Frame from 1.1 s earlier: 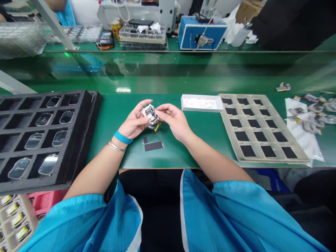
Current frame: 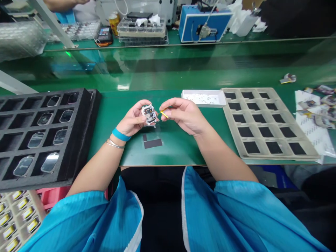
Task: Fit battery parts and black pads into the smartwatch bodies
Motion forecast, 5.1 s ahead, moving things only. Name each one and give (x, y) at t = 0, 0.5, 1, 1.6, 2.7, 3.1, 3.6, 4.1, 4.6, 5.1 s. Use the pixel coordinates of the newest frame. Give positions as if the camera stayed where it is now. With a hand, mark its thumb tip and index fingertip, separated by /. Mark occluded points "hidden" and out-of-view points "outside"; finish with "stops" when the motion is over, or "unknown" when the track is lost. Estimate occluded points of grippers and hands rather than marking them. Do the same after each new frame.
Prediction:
white smartwatch body with wired yellow battery: (150, 115) (152, 117) (154, 121) (150, 120) (141, 120) (145, 119) (149, 121) (149, 121) (151, 120) (152, 119)
small black adhesive pad: (145, 137) (145, 137) (145, 137) (145, 137) (148, 124) (150, 118) (151, 120) (152, 120) (152, 121) hidden
left hand: (148, 118)/(150, 104) (150, 118)/(155, 109) (151, 120)/(159, 116) (152, 115)/(153, 114) (145, 116)/(145, 115) (149, 115)/(147, 114) (152, 117)/(152, 115) (152, 116)/(152, 115) (153, 117)/(154, 114) (152, 117)/(155, 112)
right hand: (163, 115)/(162, 109) (159, 114)/(156, 109) (160, 112)/(153, 106) (157, 112)/(157, 105) (146, 136)/(146, 139) (151, 117)/(155, 119) (148, 119)/(155, 116) (150, 119)/(154, 114) (153, 110)/(154, 110) (152, 114)/(150, 116)

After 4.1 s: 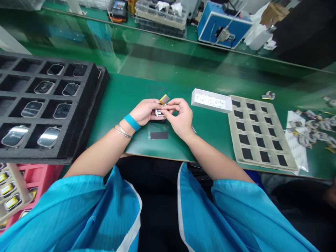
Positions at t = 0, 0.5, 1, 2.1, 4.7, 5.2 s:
white smartwatch body with wired yellow battery: (269, 96) (269, 96) (269, 96) (269, 96) hidden (252, 84)
left hand: (165, 107)/(165, 106) (166, 108)/(167, 105) (164, 108)/(169, 104) (172, 112)/(169, 106) unknown
right hand: (162, 110)/(167, 105) (167, 101)/(167, 102) (164, 105)/(161, 106) (160, 115)/(159, 99) (256, 75)/(254, 72) (243, 86)/(248, 84)

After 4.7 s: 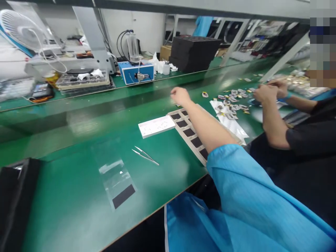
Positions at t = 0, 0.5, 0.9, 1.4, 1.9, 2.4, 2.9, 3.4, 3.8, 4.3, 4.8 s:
white smartwatch body with wired yellow battery: hidden (175, 103) (140, 93) (95, 168) (98, 167) (99, 168) (100, 166) (97, 174) (96, 170) (102, 178) (114, 175)
right hand: (173, 96)/(171, 95) (173, 103)/(176, 100) (136, 97)/(136, 87) (111, 161)/(111, 159) (112, 163)/(109, 165) (111, 164)/(110, 167) (118, 159)/(118, 162) (145, 126)/(139, 124) (115, 176)/(114, 165) (112, 164)/(110, 151) (119, 158)/(107, 156)

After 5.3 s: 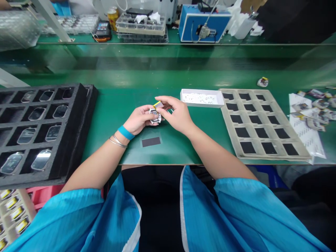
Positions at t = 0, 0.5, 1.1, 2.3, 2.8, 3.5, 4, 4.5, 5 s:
white smartwatch body with wired yellow battery: (155, 116) (150, 117) (150, 131) (149, 116) (149, 117) (153, 117) (152, 111) stops
small black adhesive pad: (144, 143) (144, 143) hidden (151, 114) (151, 117) hidden hidden hidden hidden
left hand: (161, 117)/(156, 112) (154, 117)/(154, 113) (157, 130)/(159, 126) (155, 115)/(150, 111) (154, 114)/(151, 112) (158, 120)/(157, 112) (151, 113)/(156, 106) (158, 112)/(158, 103) (159, 112)/(157, 103)
right hand: (158, 109)/(153, 100) (163, 119)/(161, 120) (158, 137)/(157, 138) (150, 116)/(156, 112) (152, 117)/(154, 114) (156, 107)/(155, 104) (153, 112)/(148, 114) (151, 114)/(152, 99) (151, 115)/(152, 99)

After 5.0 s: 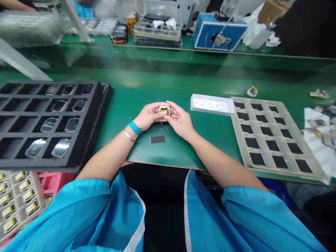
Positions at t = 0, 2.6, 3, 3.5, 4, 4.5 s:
white smartwatch body with wired yellow battery: (252, 92) (183, 91) (163, 108) (160, 105) (159, 107) (163, 108)
right hand: (163, 117)/(165, 102) (181, 92)/(180, 77) (160, 111)/(161, 99) (162, 111)/(163, 111) (164, 113)/(162, 115) (167, 114)/(165, 116)

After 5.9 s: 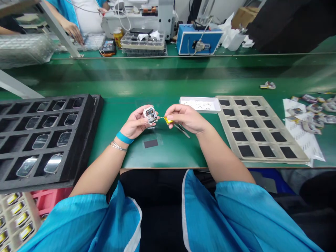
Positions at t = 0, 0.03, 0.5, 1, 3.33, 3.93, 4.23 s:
white smartwatch body with wired yellow battery: (151, 115) (152, 116) (156, 122) (158, 123) (149, 125) (152, 126) (152, 127)
small black adhesive pad: (146, 145) (146, 145) (146, 145) (146, 145) (159, 112) (153, 125) (152, 126)
left hand: (150, 119)/(152, 107) (150, 120)/(153, 107) (155, 123)/(159, 113) (157, 124)/(161, 115) (155, 124)/(157, 119) stops
right hand: (165, 119)/(165, 116) (167, 118)/(165, 116) (161, 115)/(159, 113) (159, 113)/(155, 111) (158, 112)/(158, 114) (154, 125)/(155, 118) (153, 126)/(155, 120)

